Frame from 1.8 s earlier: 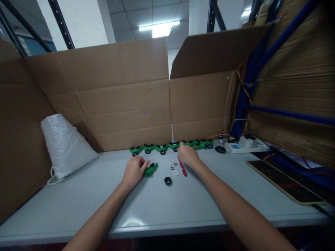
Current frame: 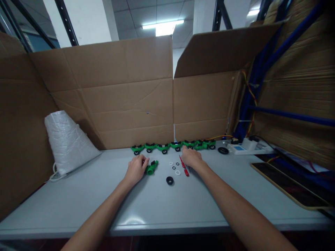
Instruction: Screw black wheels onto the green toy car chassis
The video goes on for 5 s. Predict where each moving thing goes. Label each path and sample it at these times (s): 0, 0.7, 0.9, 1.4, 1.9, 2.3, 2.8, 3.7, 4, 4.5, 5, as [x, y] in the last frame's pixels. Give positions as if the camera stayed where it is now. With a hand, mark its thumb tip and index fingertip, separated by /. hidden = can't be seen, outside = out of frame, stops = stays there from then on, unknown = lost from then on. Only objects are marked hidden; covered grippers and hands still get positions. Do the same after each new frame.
right hand: [187, 154]/[185, 150] [184, 156]/[183, 152] [185, 155]/[184, 152] [182, 152]/[183, 148] [172, 160]/[170, 157] [171, 163]/[168, 161] [173, 164]/[170, 164] unknown

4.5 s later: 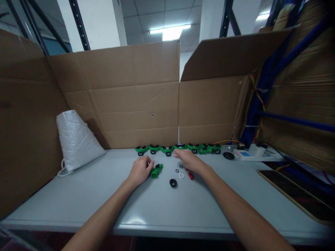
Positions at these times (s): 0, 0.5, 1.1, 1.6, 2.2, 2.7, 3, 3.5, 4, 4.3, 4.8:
right hand: [176, 156]/[176, 160] [176, 155]/[177, 160] [173, 155]/[176, 159] [176, 155]/[179, 159] [187, 158]/[179, 155] [188, 158]/[175, 152] [187, 156]/[176, 152] [185, 154]/[176, 152] [177, 150]/[177, 155] [175, 151]/[178, 155] [175, 149]/[177, 153]

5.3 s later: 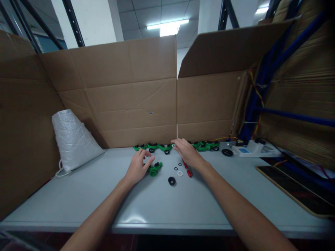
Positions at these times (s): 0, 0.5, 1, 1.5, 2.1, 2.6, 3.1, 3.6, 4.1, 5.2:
right hand: [175, 147]/[171, 146] [175, 148]/[172, 148] [175, 147]/[174, 148] [176, 146]/[174, 147] [176, 146]/[176, 149] [177, 147]/[178, 149] [177, 148]/[179, 149] [177, 148]/[179, 149] [176, 145]/[174, 146] [176, 143]/[175, 146]

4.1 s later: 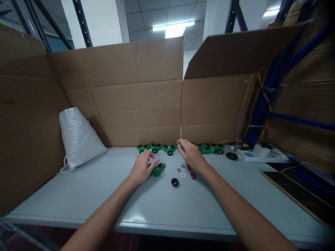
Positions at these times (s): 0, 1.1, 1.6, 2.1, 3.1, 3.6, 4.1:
green toy car chassis: [158, 170] [158, 170] [159, 168] [159, 168] [154, 155] [152, 153] [152, 153]
left hand: [158, 160]/[154, 160] [158, 160]/[155, 159] [165, 173]/[159, 166] [164, 176]/[157, 168] [158, 158]/[156, 160] [156, 155]/[154, 159] [155, 155]/[154, 158]
right hand: [180, 147]/[178, 147] [181, 145]/[179, 148] [179, 147]/[176, 149] [177, 152]/[177, 155] [176, 150]/[176, 154] [173, 152]/[174, 157] [170, 154]/[171, 158]

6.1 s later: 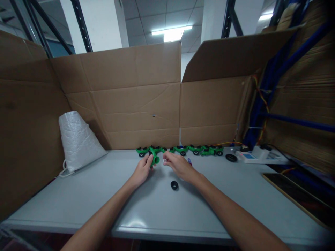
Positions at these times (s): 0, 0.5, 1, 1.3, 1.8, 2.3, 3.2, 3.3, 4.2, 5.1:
right hand: [165, 163]/[165, 162] [166, 161]/[164, 161] [166, 159]/[163, 160] [166, 159]/[165, 160] [165, 158]/[163, 160] [167, 154]/[163, 158] [163, 160]/[157, 158] [162, 161]/[157, 159] [162, 161]/[159, 158] [161, 161]/[158, 161]

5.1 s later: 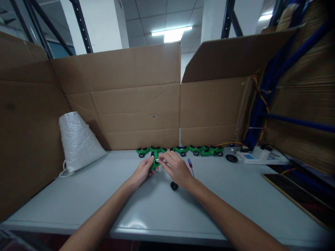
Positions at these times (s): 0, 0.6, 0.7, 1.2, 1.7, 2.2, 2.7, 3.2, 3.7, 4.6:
small white washer: [158, 160] [158, 164] [158, 164] [157, 163] [164, 161] [174, 167] [174, 168] [174, 168] hidden hidden
large white washer: hidden hidden hidden hidden hidden [182, 179] [182, 179] [182, 179] [174, 173] [158, 160]
right hand: [161, 162]/[158, 162] [160, 164]/[159, 165] [160, 164]/[159, 165] [161, 163]/[159, 164] [166, 161]/[167, 162] [175, 168]/[177, 168] [182, 179]/[180, 179] [183, 182]/[183, 178] [179, 179]/[176, 179] [161, 161]/[158, 161]

